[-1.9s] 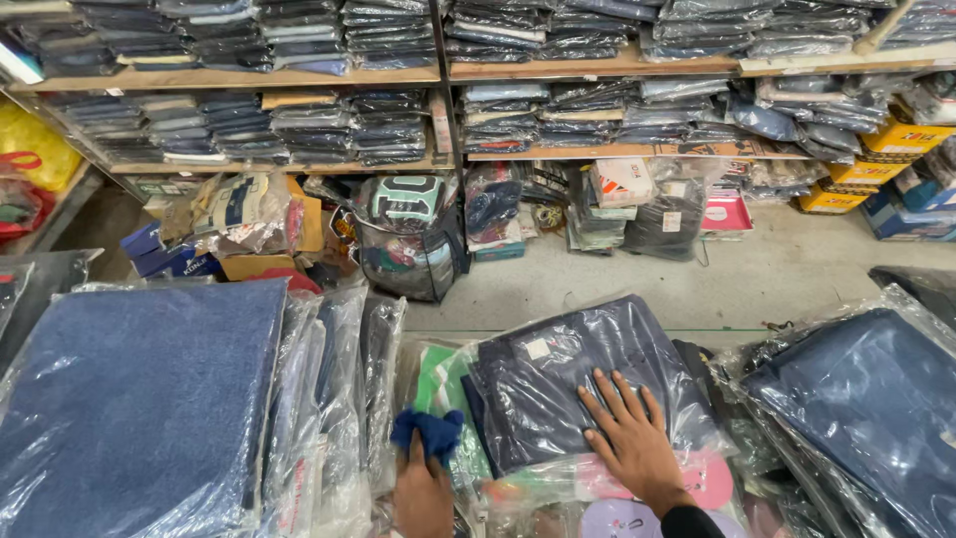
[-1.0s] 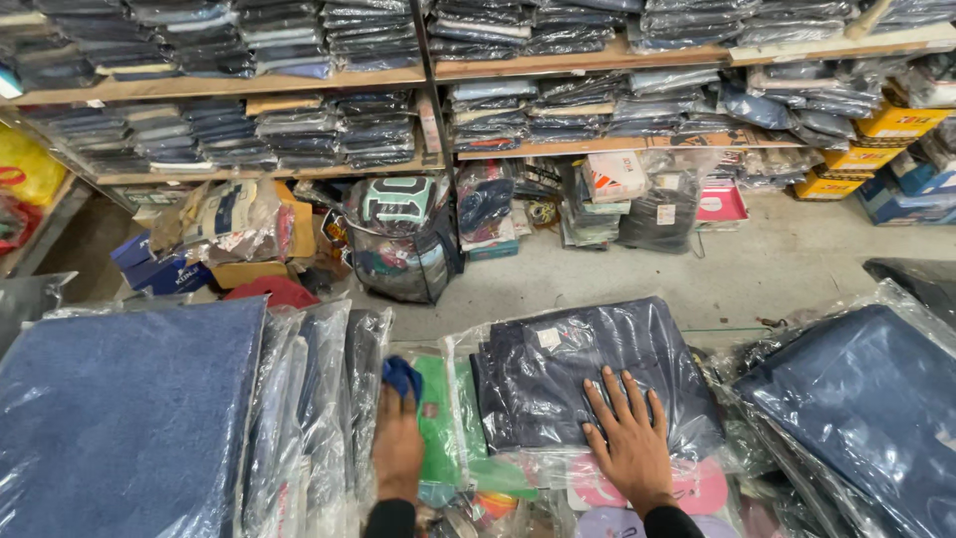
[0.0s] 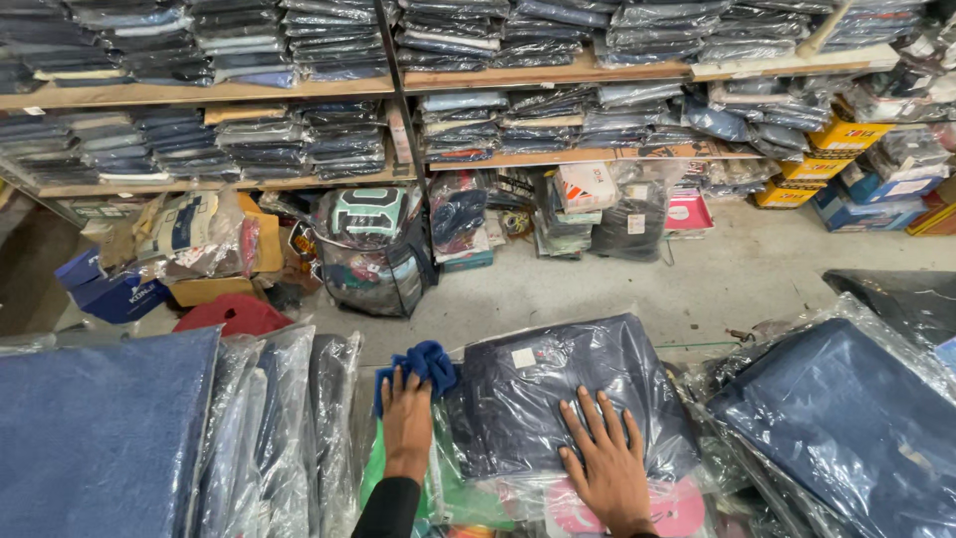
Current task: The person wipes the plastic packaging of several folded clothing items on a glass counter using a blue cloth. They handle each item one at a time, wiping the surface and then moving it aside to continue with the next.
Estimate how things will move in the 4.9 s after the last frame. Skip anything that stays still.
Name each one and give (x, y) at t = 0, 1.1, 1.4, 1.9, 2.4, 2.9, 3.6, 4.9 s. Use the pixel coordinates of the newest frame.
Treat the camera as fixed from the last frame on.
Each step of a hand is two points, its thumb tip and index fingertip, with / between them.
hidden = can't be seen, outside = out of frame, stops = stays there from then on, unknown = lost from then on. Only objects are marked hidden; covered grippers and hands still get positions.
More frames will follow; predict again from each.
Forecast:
blue wiping cloth: (420, 369) (532, 397) (479, 395) (486, 397) (465, 359) (611, 363) (620, 328) (542, 391)
dark navy Killman trousers in plastic: (565, 400) (565, 400) (565, 400) (565, 400) (565, 400) (565, 400) (565, 400) (583, 417)
left hand: (423, 402)/(425, 370) (540, 422)/(537, 394) (522, 431)/(504, 392) (531, 457)/(513, 408) (519, 391)/(511, 357) (610, 403)/(613, 400) (642, 370)/(643, 352) (500, 442)/(494, 406)
right hand: (564, 450)/(566, 404) (563, 456)/(575, 410) (564, 457)/(574, 409) (575, 451)/(575, 403) (570, 453)/(577, 405) (564, 458)/(575, 414) (565, 449)/(572, 426) (554, 466)/(530, 422)

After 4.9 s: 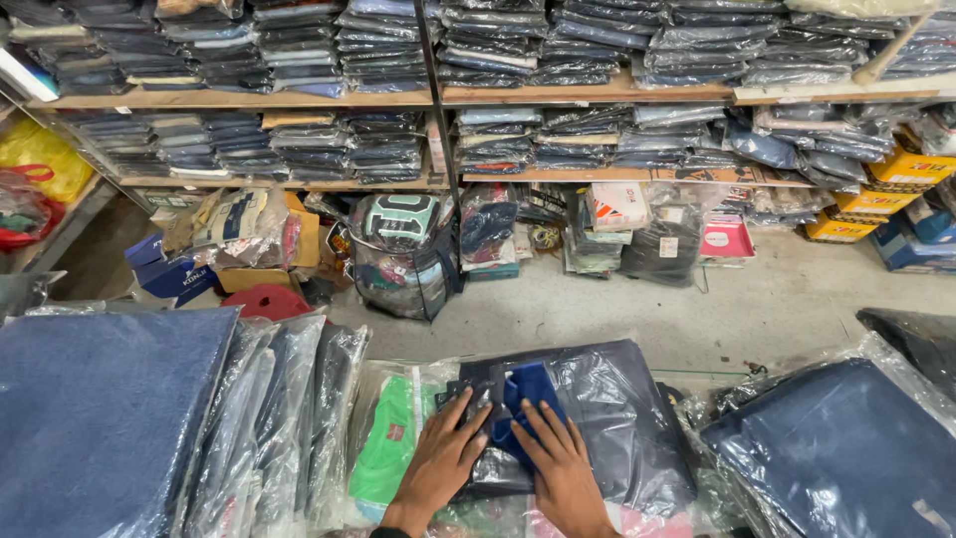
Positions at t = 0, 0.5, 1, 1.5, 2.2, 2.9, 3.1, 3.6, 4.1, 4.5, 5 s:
blue wiping cloth: (529, 396) (529, 398) (603, 441) (591, 531) (675, 535) (655, 485) outside outside outside (541, 475) (581, 498)
dark navy Killman trousers in plastic: (568, 426) (558, 426) (555, 415) (548, 421) (550, 422) (513, 385) (635, 397) (885, 506) (834, 466) stops
plain blue trousers in plastic: (97, 421) (97, 421) (97, 421) (97, 421) (97, 421) (97, 421) (97, 421) (97, 421) (97, 421) (20, 468) (319, 457)
left hand: (483, 440)/(483, 406) (471, 473)/(466, 432) (501, 526)/(492, 467) (410, 486)/(443, 457) (452, 459)/(448, 460) (545, 444)/(550, 459) (817, 508)/(826, 515) outside (324, 418)/(341, 403) (183, 405)/(147, 363) (400, 519)/(415, 473)
right hand: (532, 469)/(513, 424) (532, 460)/(522, 425) (605, 498)/(582, 463) outside (619, 531)/(648, 515) (581, 516)/(610, 477) outside/(750, 516) outside outside (508, 510)/(519, 467) (606, 500)/(607, 474)

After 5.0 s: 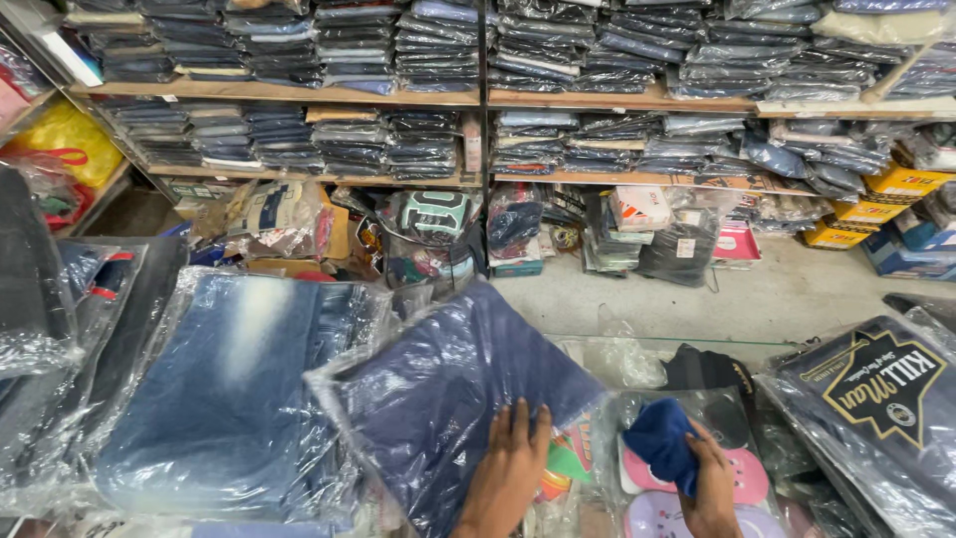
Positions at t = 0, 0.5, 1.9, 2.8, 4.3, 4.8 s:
blue wiping cloth: (662, 439) (651, 427) (613, 390) (541, 409) (670, 396) (686, 369)
plain blue trousers in plastic: (456, 400) (596, 417) (599, 411) (602, 410) (597, 423) (593, 416)
left hand: (525, 453)/(536, 413) (610, 455)/(605, 429) (511, 455)/(502, 414) (506, 464)/(499, 423) stops
right hand: (687, 437)/(682, 418) (687, 420)/(681, 405) (626, 436)/(606, 391) (577, 430)/(555, 399) (681, 437)/(674, 400) (688, 409)/(685, 377)

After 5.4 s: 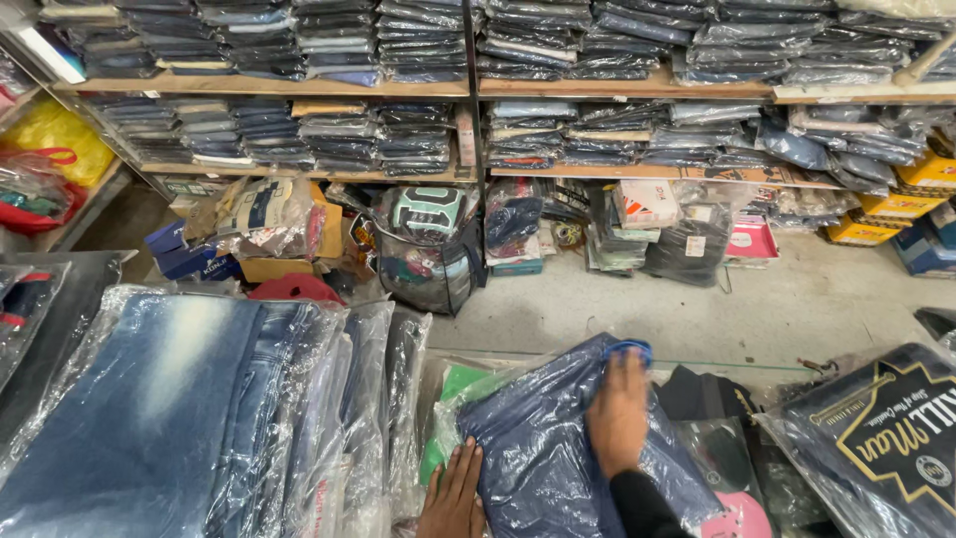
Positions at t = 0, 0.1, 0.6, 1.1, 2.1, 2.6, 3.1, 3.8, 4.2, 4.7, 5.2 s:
blue wiping cloth: (630, 354) (476, 394) (465, 443) (755, 476) (760, 464) (607, 369) (594, 342) (472, 495) (523, 481) (468, 472) (450, 456)
plain blue trousers in plastic: (575, 445) (582, 443) (583, 448) (581, 459) (596, 438) (556, 444) (576, 444) (589, 441) (586, 440) (594, 441) (586, 438)
left hand: (475, 498)/(472, 452) (475, 500)/(472, 452) (478, 499)/(473, 455) (499, 432)/(469, 384) outside/(546, 522) (493, 536)/(472, 482) (500, 527)/(479, 476) (499, 537)/(483, 489) (496, 532)/(484, 475) stops
right hand: (605, 385)/(615, 349) (516, 445)/(487, 413) (515, 478)/(477, 463) (761, 536)/(748, 493) (762, 481)/(788, 448) (624, 413)/(621, 372) (584, 380)/(580, 339) (532, 537)/(500, 504) (549, 531)/(530, 498) (514, 513)/(484, 490) (508, 462)/(482, 452)

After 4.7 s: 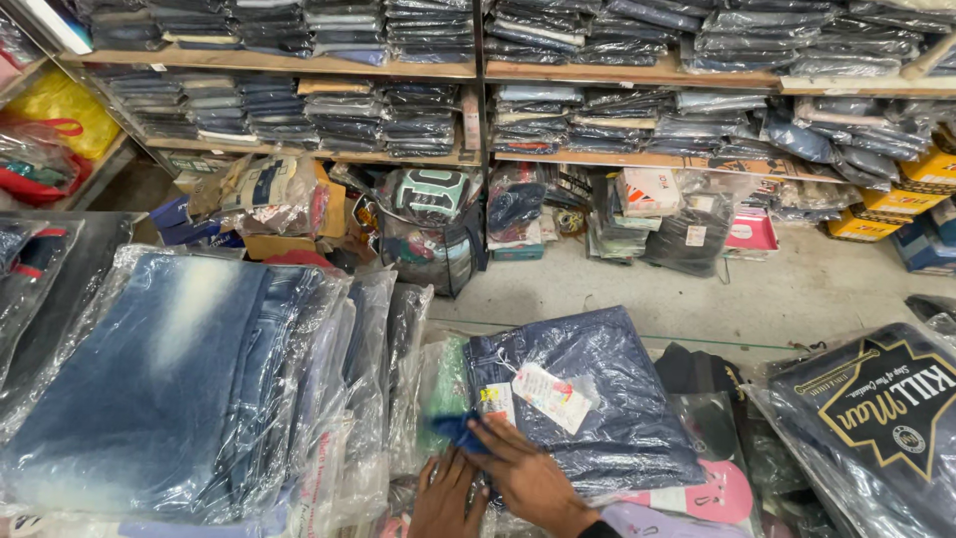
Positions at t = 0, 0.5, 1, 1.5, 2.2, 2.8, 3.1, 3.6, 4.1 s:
blue wiping cloth: (459, 430) (442, 416) (436, 451) (605, 343) (612, 504) (689, 509) (667, 473) (657, 530) outside
plain blue trousers in plastic: (580, 407) (573, 407) (579, 400) (563, 376) (567, 373) (570, 370) (567, 373) (572, 394) (562, 414)
left hand: (484, 492)/(475, 443) (479, 492)/(471, 442) (480, 494)/(468, 454) (550, 529)/(535, 479) (458, 451)/(461, 405) (463, 454)/(471, 407) (441, 446)/(469, 429) (465, 434)/(467, 428) (472, 439)/(461, 444)
right hand: (501, 468)/(473, 447) (497, 423)/(472, 413) (498, 483)/(465, 464) (633, 384)/(613, 356) outside/(628, 525) outside/(697, 511) (665, 532)/(651, 470) (648, 519)/(645, 513) (633, 493)/(663, 503)

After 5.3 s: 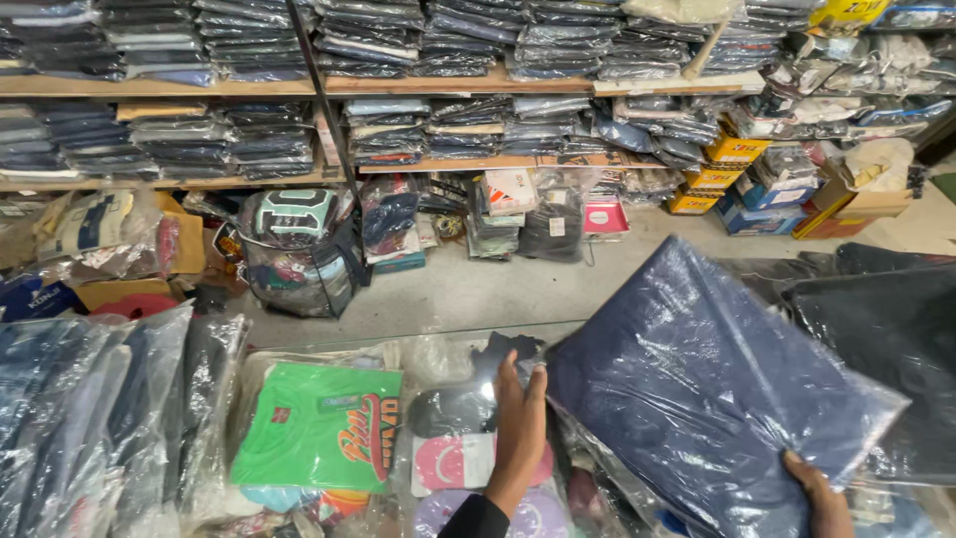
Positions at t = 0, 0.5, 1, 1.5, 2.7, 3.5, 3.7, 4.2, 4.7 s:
blue wiping cloth: hidden hidden (594, 403) (455, 385) (454, 412) (359, 365) (413, 354) (479, 345) (518, 344)
plain blue trousers in plastic: (717, 392) (712, 404) (698, 366) stops
faded blue jeans in plastic: (30, 403) (30, 403) (30, 403) outside (360, 441) (415, 412) (410, 419) (411, 423) (419, 417)
left hand: (542, 364)/(516, 347) (632, 369)/(560, 364) (429, 379)/(426, 357) (50, 379)/outside (431, 511)/(441, 464) (379, 475)/(358, 435) (377, 482)/(364, 448) (370, 479)/(363, 436) (371, 457)/(359, 432)
right hand: (781, 454)/(769, 448) (813, 470)/(843, 495) (622, 414)/(615, 412) (456, 426)/(462, 388) (470, 413)/(475, 378) (376, 413)/(368, 381) (449, 387)/(428, 358) (485, 375)/(474, 341) (529, 370)/(528, 342)

